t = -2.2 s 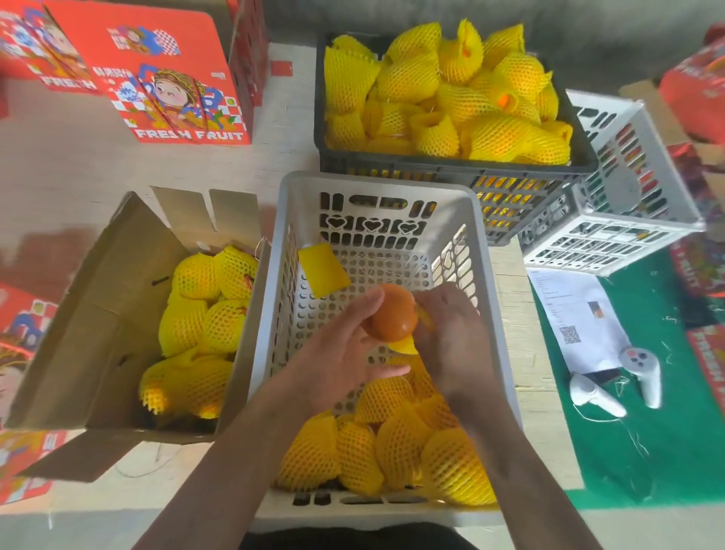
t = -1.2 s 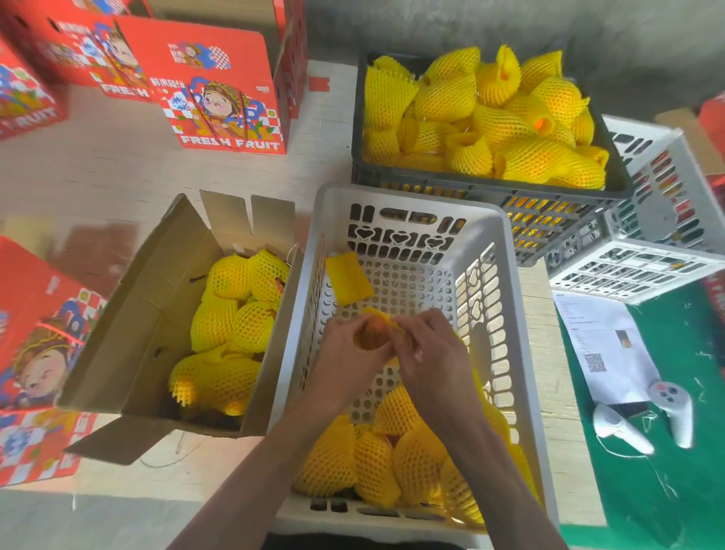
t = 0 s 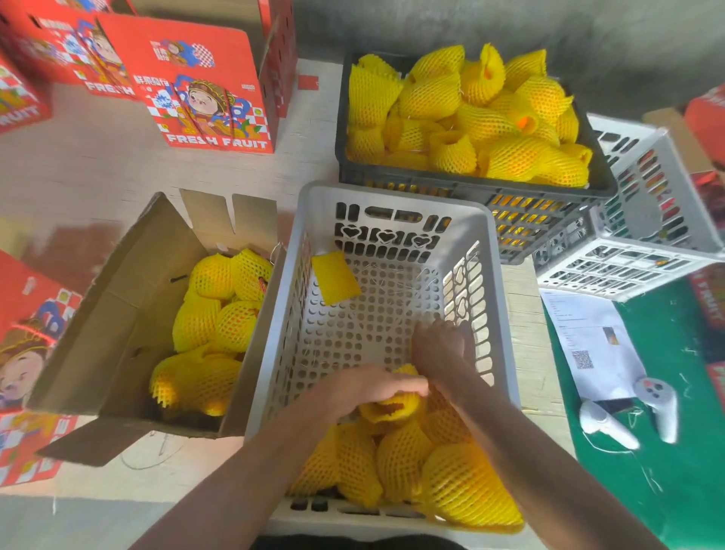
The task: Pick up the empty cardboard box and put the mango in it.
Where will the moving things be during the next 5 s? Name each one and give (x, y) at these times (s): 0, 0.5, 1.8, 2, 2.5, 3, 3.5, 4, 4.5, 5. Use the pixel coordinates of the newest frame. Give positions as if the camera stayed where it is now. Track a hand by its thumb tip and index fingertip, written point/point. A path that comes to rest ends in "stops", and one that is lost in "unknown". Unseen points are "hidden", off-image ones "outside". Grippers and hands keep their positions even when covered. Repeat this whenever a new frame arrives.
red cardboard fruit box: (168, 323) (168, 323) (168, 323) (168, 323) (168, 323) (174, 319) (179, 320) (179, 320) (182, 332) (163, 336)
mango in yellow foam net: (393, 399) (388, 377) (228, 290) stops
mango in yellow foam net: (405, 347) (408, 327) (203, 253) stops
mango in yellow foam net: (383, 409) (383, 409) (325, 286) (309, 299) (311, 310) (187, 306) (197, 323) (178, 324) (194, 310) (194, 310)
mango in yellow foam net: (446, 422) (446, 422) (446, 422) (446, 422) (370, 345) (203, 343) (217, 350) (241, 329) stops
mango in yellow foam net: (317, 463) (317, 463) (317, 463) (317, 463) (317, 463) (317, 463) (317, 463) (298, 452) (314, 348) (180, 364)
left hand: (436, 392)/(401, 397) (416, 357)/(408, 388) (319, 259)/(334, 255) (307, 273)/(320, 274) (314, 291)/(326, 293) (148, 340)/(155, 293) (181, 343)/(163, 303) (208, 356)/(186, 376) (201, 401)/(221, 366) (98, 413)/(122, 375)
right hand: (425, 342)/(428, 327) (396, 333)/(418, 323) (328, 247)/(327, 230) (358, 296)/(361, 287) (354, 351)/(378, 332) (201, 378)/(191, 313) (206, 366)/(188, 336) (283, 494)/(280, 422) (262, 386)/(290, 337) (149, 412)/(159, 399)

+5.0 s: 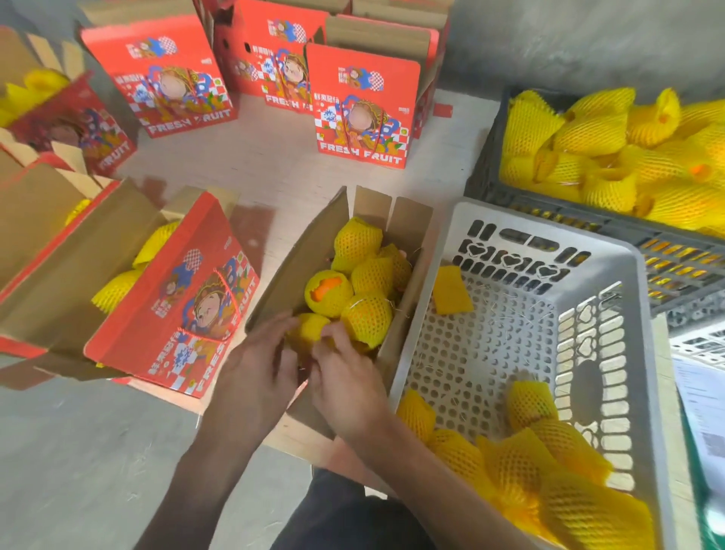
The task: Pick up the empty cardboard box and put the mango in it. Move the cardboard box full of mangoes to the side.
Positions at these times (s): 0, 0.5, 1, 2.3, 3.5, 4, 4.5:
red cardboard fruit box: (340, 301) (350, 297) (331, 286) (314, 155) (111, 131) (107, 145) (116, 155)
red cardboard fruit box: (161, 70) (161, 70) (161, 70) (161, 70) (161, 70) (161, 70) (154, 42)
mango in yellow foam net: (308, 333) (39, 145) stops
left hand: (287, 348)/(305, 323) (300, 308)/(280, 271) (267, 260)/(263, 251) (231, 79)/(229, 85) outside/(8, 78) (13, 58)/(24, 53) (46, 31)/(55, 37)
right hand: (311, 361)/(315, 353) (380, 345)/(391, 297) (349, 317)/(362, 296) (356, 123)/(346, 141) (87, 109)/(83, 117) (57, 42)/(66, 42) (117, 10)/(125, 19)

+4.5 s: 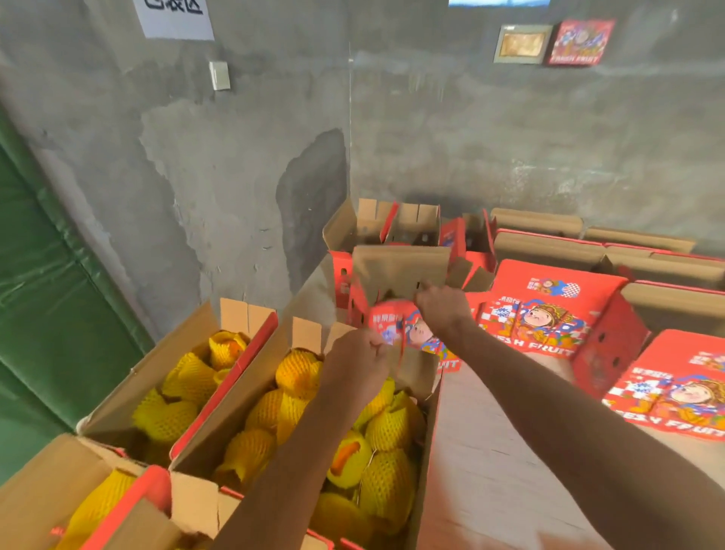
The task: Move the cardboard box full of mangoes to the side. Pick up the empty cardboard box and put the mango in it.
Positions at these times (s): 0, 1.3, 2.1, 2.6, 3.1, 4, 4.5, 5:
red cardboard fruit box: (368, 459) (367, 423) stops
red cardboard fruit box: (413, 306) outside outside outside outside outside outside outside
left hand: (380, 344)/(382, 346) outside outside unknown

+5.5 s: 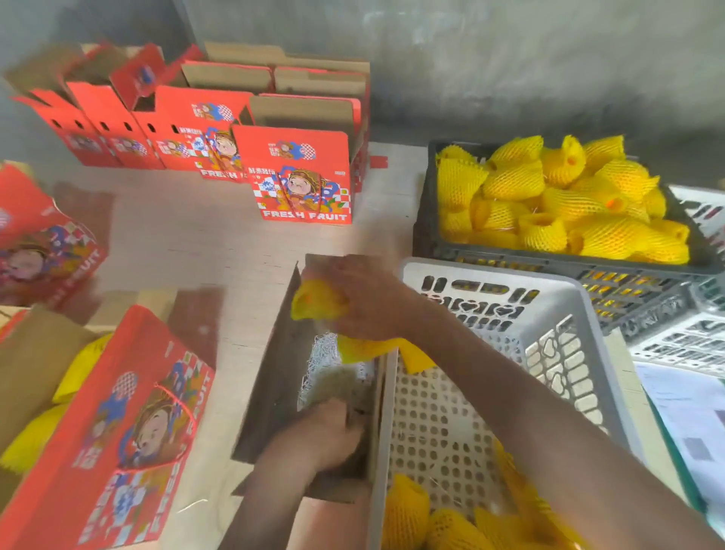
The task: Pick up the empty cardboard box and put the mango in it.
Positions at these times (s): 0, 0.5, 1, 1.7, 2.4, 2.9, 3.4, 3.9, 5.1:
red cardboard fruit box: (317, 380) (321, 374) (321, 369) (314, 365) (317, 357) (319, 357) (323, 361) (320, 371) (326, 366)
mango in yellow foam net: (318, 301) (357, 321) (357, 331) (355, 346) stops
mango in yellow foam net: (365, 346) (319, 344) (316, 352) (323, 345) stops
mango in yellow foam net: (404, 510) (404, 510) (404, 510) (399, 520) (400, 501) (420, 479) (436, 436) (319, 331) (310, 377)
mango in yellow foam net: (457, 531) (457, 531) (457, 531) (457, 531) (457, 531) outside (496, 506) (385, 391) hidden
left hand: (361, 418)/(344, 435) (366, 446)/(369, 445) (353, 408)/(348, 396) (357, 407)/(372, 408) (361, 406)/(363, 408) (367, 409)/(368, 417) (368, 410)/(366, 427) (330, 400)/(324, 413) (348, 388)/(353, 391)
right hand: (324, 320)/(305, 271) (314, 365)/(296, 352) (336, 358)/(330, 334) (391, 533)/(405, 477) (401, 540)/(403, 467) (414, 500)/(415, 441) (427, 459)/(436, 398) (306, 354)/(321, 313) (331, 366)/(346, 375)

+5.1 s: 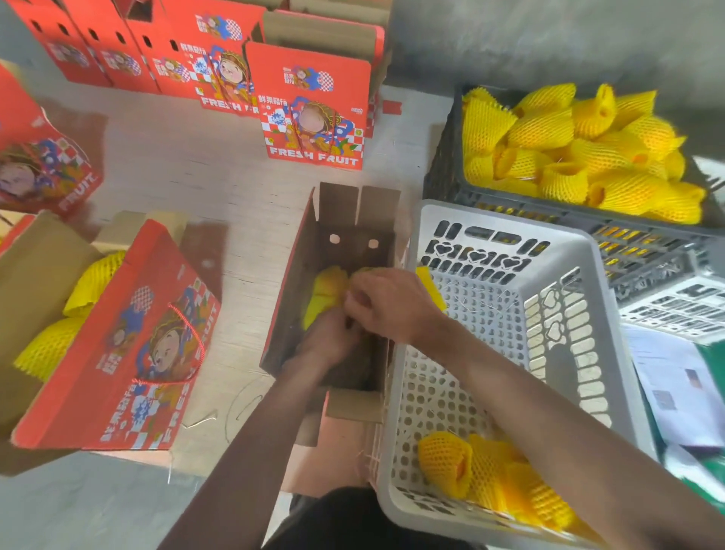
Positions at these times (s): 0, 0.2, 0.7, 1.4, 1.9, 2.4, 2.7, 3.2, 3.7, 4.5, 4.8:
red cardboard fruit box: (338, 301) (327, 298) (318, 291) (322, 295) (321, 312) (336, 305) (341, 300) (341, 313) stops
mango in yellow foam net: (445, 463) (445, 463) (439, 460) (448, 395) (327, 278) (323, 313) (321, 332) (318, 362) stops
mango in yellow foam net: (489, 472) (489, 472) (489, 500) (471, 454) (352, 330) (352, 346) (352, 354) (351, 366) stops
mango in yellow foam net: (511, 392) (511, 392) (511, 392) (511, 392) (511, 392) (511, 392) (511, 392) (503, 388) (503, 382) (325, 257) (325, 266)
mango in yellow foam net: (555, 437) (555, 437) (555, 437) (555, 437) (555, 437) (555, 437) (555, 437) (555, 438) (556, 439) (381, 268) (376, 274)
left hand: (359, 321)/(363, 325) (363, 337)/(372, 340) (359, 343)/(361, 353) (355, 338)/(358, 345) (291, 312)/(295, 297) (304, 312)/(295, 275) (302, 318)/(290, 278) (302, 331)/(295, 296) (304, 327)/(297, 294) (303, 314)/(297, 289) (303, 313)/(297, 291)
right hand: (350, 294)/(364, 305) (418, 335)/(438, 356) (424, 491)/(440, 432) (435, 395)/(433, 378) (302, 290)/(344, 258) (318, 363)/(322, 346) (310, 362)/(325, 352) (493, 373)/(524, 341) (494, 398)/(514, 359) (331, 273)/(332, 235) (320, 283)/(335, 240)

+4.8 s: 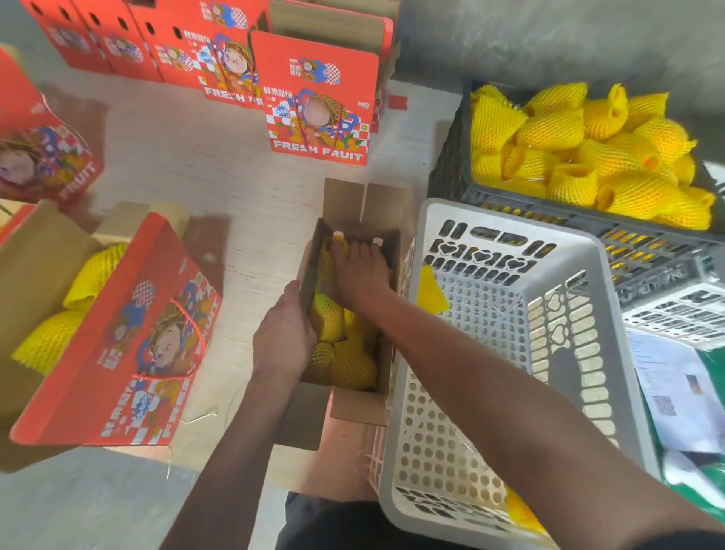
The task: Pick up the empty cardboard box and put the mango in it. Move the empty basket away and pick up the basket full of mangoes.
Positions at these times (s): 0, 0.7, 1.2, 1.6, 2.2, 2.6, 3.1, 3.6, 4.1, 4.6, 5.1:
red cardboard fruit box: (346, 308) (335, 300) (335, 300) (334, 301) (347, 305) (340, 306) (303, 282) stops
white plastic basket: (510, 363) (510, 363) (510, 363) (510, 363) (510, 363) (510, 363) (510, 363) (535, 393) outside outside outside
mango in yellow foam net: (381, 273) (368, 290) (368, 290) (368, 290) (368, 290) (368, 290) (368, 290) (368, 290) (368, 290) hidden hidden
mango in yellow foam net: (523, 510) (542, 505) (527, 512) (533, 473) (325, 322) (324, 325) (324, 325) (324, 325) (324, 325) (324, 325) hidden
left hand: (306, 311)/(301, 289) (308, 320)/(301, 294) (310, 318)/(299, 294) (310, 316)/(300, 293) (304, 320)/(298, 298) (294, 311)/(289, 281) (406, 300)/(408, 286) (420, 331)/(412, 307) (537, 362)/(543, 359) outside outside
right hand: (323, 280)/(340, 237) (483, 479)/(492, 425) (497, 487)/(511, 437) (509, 448)/(506, 416) (332, 328)/(314, 294) (328, 301)/(335, 272) (510, 334)/(521, 312) (611, 370)/(616, 369) outside outside outside

